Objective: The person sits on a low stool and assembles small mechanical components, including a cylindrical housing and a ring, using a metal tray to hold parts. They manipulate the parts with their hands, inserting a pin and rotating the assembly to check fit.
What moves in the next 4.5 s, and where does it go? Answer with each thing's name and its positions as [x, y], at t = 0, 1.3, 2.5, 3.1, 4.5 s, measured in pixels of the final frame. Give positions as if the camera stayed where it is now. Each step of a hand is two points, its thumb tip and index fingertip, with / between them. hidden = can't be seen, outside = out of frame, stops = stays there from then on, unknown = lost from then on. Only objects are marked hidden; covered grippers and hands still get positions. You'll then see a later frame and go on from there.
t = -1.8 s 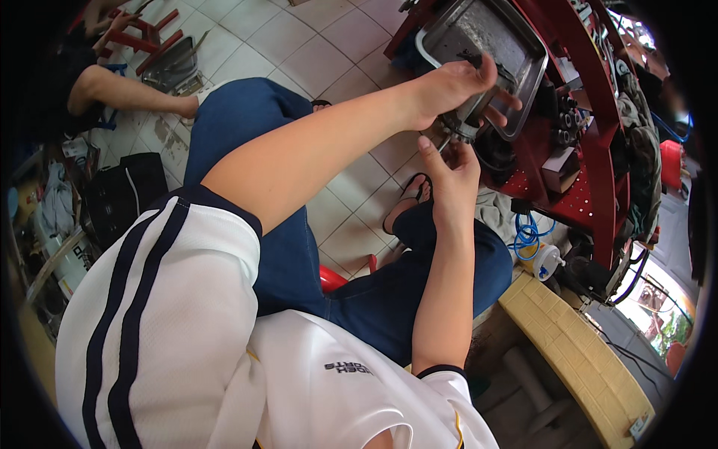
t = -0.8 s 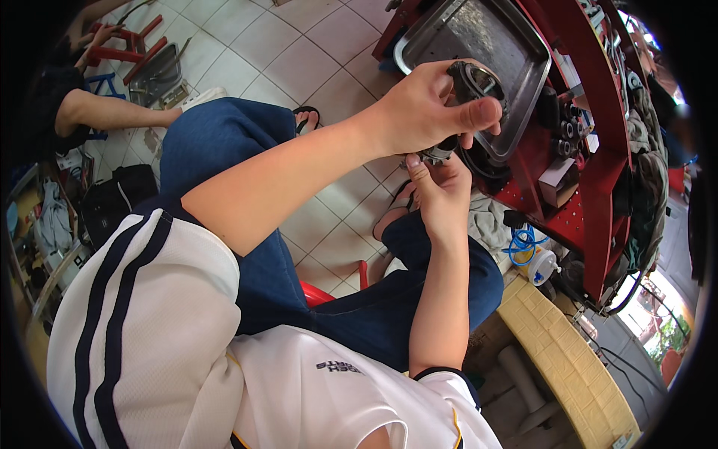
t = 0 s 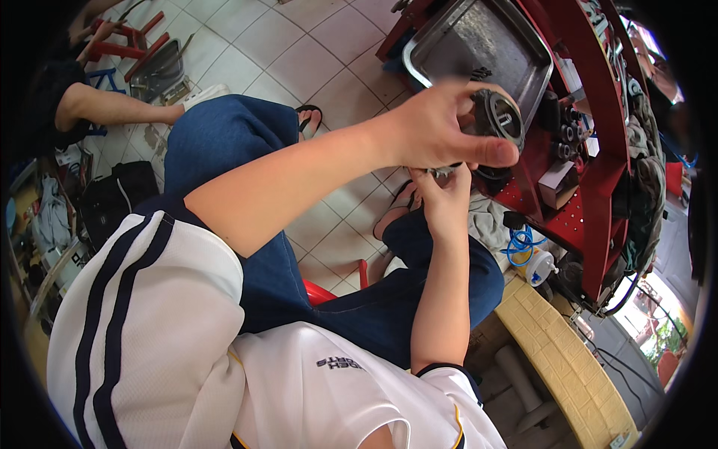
cylindrical metal housing with ring and threaded shaft: [482, 126] [452, 124] [450, 118] [442, 104] [451, 122]
left hand: [513, 165]/[514, 122] [488, 68]/[496, 122] [476, 58]/[491, 112] [464, 39]/[488, 90] [475, 61]/[492, 114]
right hand: [410, 163]/[419, 151] [400, 168]/[405, 154] [399, 171]/[407, 152] [411, 163]/[422, 132] [407, 173]/[433, 128]

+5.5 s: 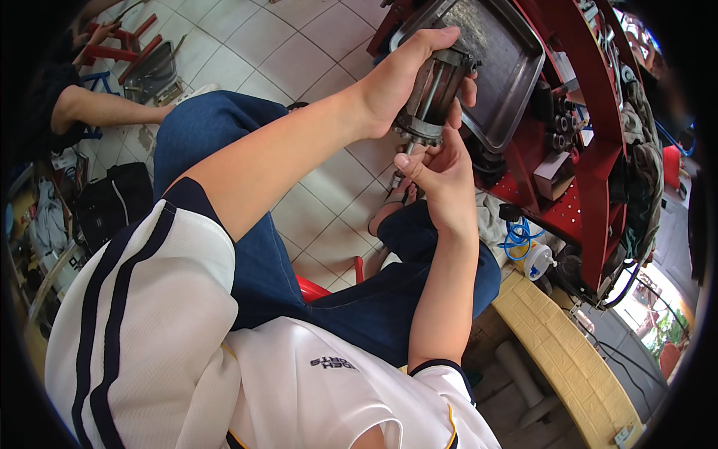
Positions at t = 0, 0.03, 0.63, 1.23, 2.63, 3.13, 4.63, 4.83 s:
cylindrical metal housing with ring and threaded shaft: [434, 95] [435, 95] [448, 81] [420, 68] [417, 85] [429, 106] [422, 93] [426, 81]
left hand: [450, 30]/[475, 80] [450, 30]/[476, 79] [453, 13]/[479, 58] outside/[448, 37] [429, 16]/[450, 59] [454, 45]/[467, 85] [440, 30]/[459, 73] [444, 13]/[459, 58]
right hand: [395, 156]/[419, 115] [395, 157]/[418, 117] [450, 186]/[511, 153] unknown

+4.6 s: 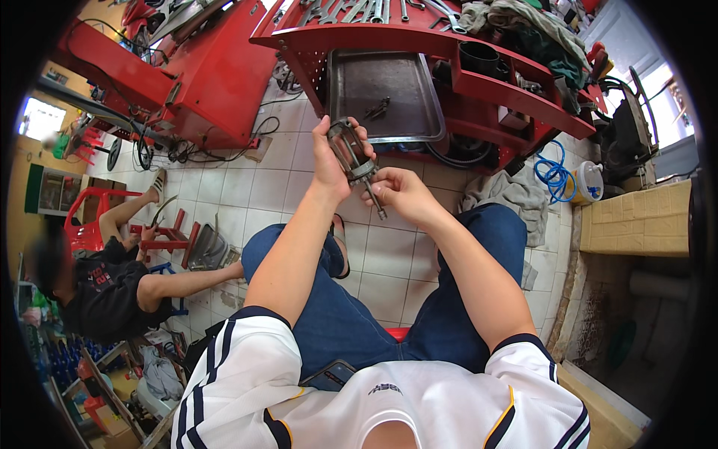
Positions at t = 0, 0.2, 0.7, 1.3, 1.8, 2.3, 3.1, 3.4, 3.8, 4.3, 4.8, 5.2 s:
cylindrical metal housing with ring and threaded shaft: [351, 152] [346, 145] [331, 140] [327, 131] [331, 129] [338, 130] [342, 136] [341, 136] [339, 136] [343, 137] stops
silver hex bolt: hidden hidden hidden hidden [400, 113] [373, 112] [373, 127] [373, 121] [371, 124] [375, 126] stops
left hand: [323, 117]/[354, 125] [318, 107]/[350, 118] [316, 107]/[338, 126] [329, 123]/[340, 112] [338, 129]/[343, 114] [353, 138]/[351, 115] [358, 142]/[356, 120] [357, 141]/[355, 121] [357, 141]/[353, 122] [361, 142]/[357, 122] stops
right hand: [371, 188]/[366, 184] [390, 161]/[388, 152] [390, 115]/[387, 106] [389, 118]/[386, 108] [399, 119]/[399, 106] [378, 107]/[375, 101] [375, 114]/[387, 135] [377, 108]/[376, 118] [377, 119]/[377, 113] [379, 115]/[383, 132] [382, 110]/[383, 131] [381, 108]/[383, 128]

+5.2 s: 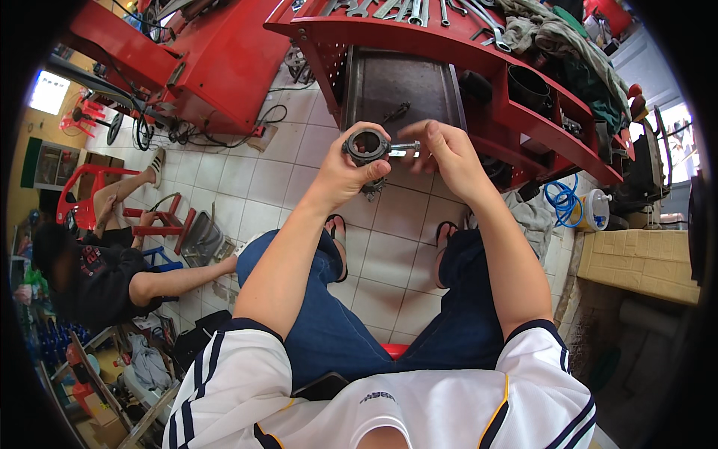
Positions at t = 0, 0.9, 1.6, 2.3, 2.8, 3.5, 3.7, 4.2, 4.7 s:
cylindrical metal housing with ring and threaded shaft: [368, 155] [368, 157] [381, 159] [376, 152] [378, 151] [391, 181] [391, 188] [365, 163] [346, 137]
silver hex bolt: [405, 147] [398, 146] [408, 151] [405, 144] [408, 141] hidden hidden hidden [314, 135]
left hand: [391, 166]/[386, 139] [385, 164]/[380, 139] [405, 167]/[396, 143] [397, 154]/[391, 136] [399, 154]/[394, 136] [392, 143]/[390, 143] [398, 162]/[389, 149] [350, 137]/[365, 139] [326, 120]/[335, 117]
right hand: [413, 126]/[410, 146] [401, 145]/[406, 145] [413, 138]/[406, 149] [410, 143]/[411, 142] [405, 152]/[401, 139] [385, 122]/[410, 158] [379, 125]/[407, 167] [409, 117]/[401, 107] [399, 120]/[400, 110]

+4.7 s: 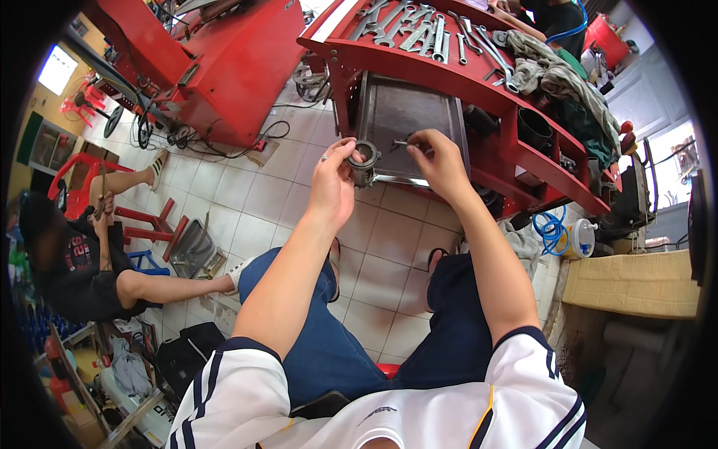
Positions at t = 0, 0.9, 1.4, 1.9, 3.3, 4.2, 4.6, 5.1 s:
cylindrical metal housing with ring and threaded shaft: [362, 162] [385, 167] [383, 165] [390, 169] [397, 174] [380, 169] [364, 162] [361, 169]
silver hex bolt: [332, 156] [349, 158] [345, 159] [354, 163] [361, 168] hidden hidden [339, 162]
silver hex bolt: [403, 144] [411, 168] [408, 163] [416, 169] [422, 169] [402, 160] [390, 148] [388, 158]
left hand: [345, 142]/[353, 140] [369, 151]/[374, 143] [367, 149]/[372, 141] [377, 154]/[381, 145] [381, 160]/[387, 149] [362, 159]/[370, 148] [345, 150]/[353, 139] [341, 147]/[352, 145]
right hand: [411, 149]/[413, 140] [423, 162]/[426, 176] [418, 168]/[416, 162] [422, 161]/[427, 136] [427, 155]/[433, 133] [399, 151]/[399, 135] [386, 149]/[388, 126] [412, 125]/[414, 128]

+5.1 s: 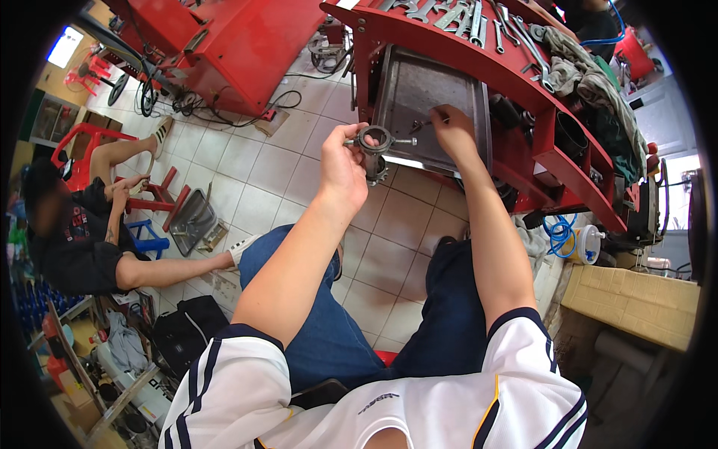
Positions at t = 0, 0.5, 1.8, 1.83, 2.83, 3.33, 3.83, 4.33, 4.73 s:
cylindrical metal housing with ring and threaded shaft: [375, 150] [368, 155] [386, 177] [388, 177] [397, 189] [401, 198] [401, 178] stops
silver hex bolt: [351, 141] [349, 145] [367, 153] [369, 153] [378, 168] [381, 174] [369, 149] hidden hidden
silver hex bolt: [405, 141] [399, 149] [429, 167] [431, 168] [426, 206] [426, 223] [432, 192] [438, 168] [439, 169]
silver hex bolt: hidden hidden hidden hidden [432, 123] [424, 124] [424, 148] [424, 142] [416, 136]
left hand: [354, 125]/[366, 124] [351, 128]/[362, 130] [399, 157]/[392, 150] [400, 157]/[393, 150] [407, 177]/[407, 168] [402, 194]/[409, 176] [396, 158]/[406, 153] [386, 136]/[402, 137] [389, 139]/[405, 140]
right hand: [430, 107]/[431, 110] [414, 124]/[421, 123] [409, 165]/[409, 156] [410, 165]/[410, 155] [433, 128]/[430, 120] [419, 127]/[420, 120] [425, 146]/[421, 139] [428, 141]/[421, 133] [423, 136]/[415, 128]

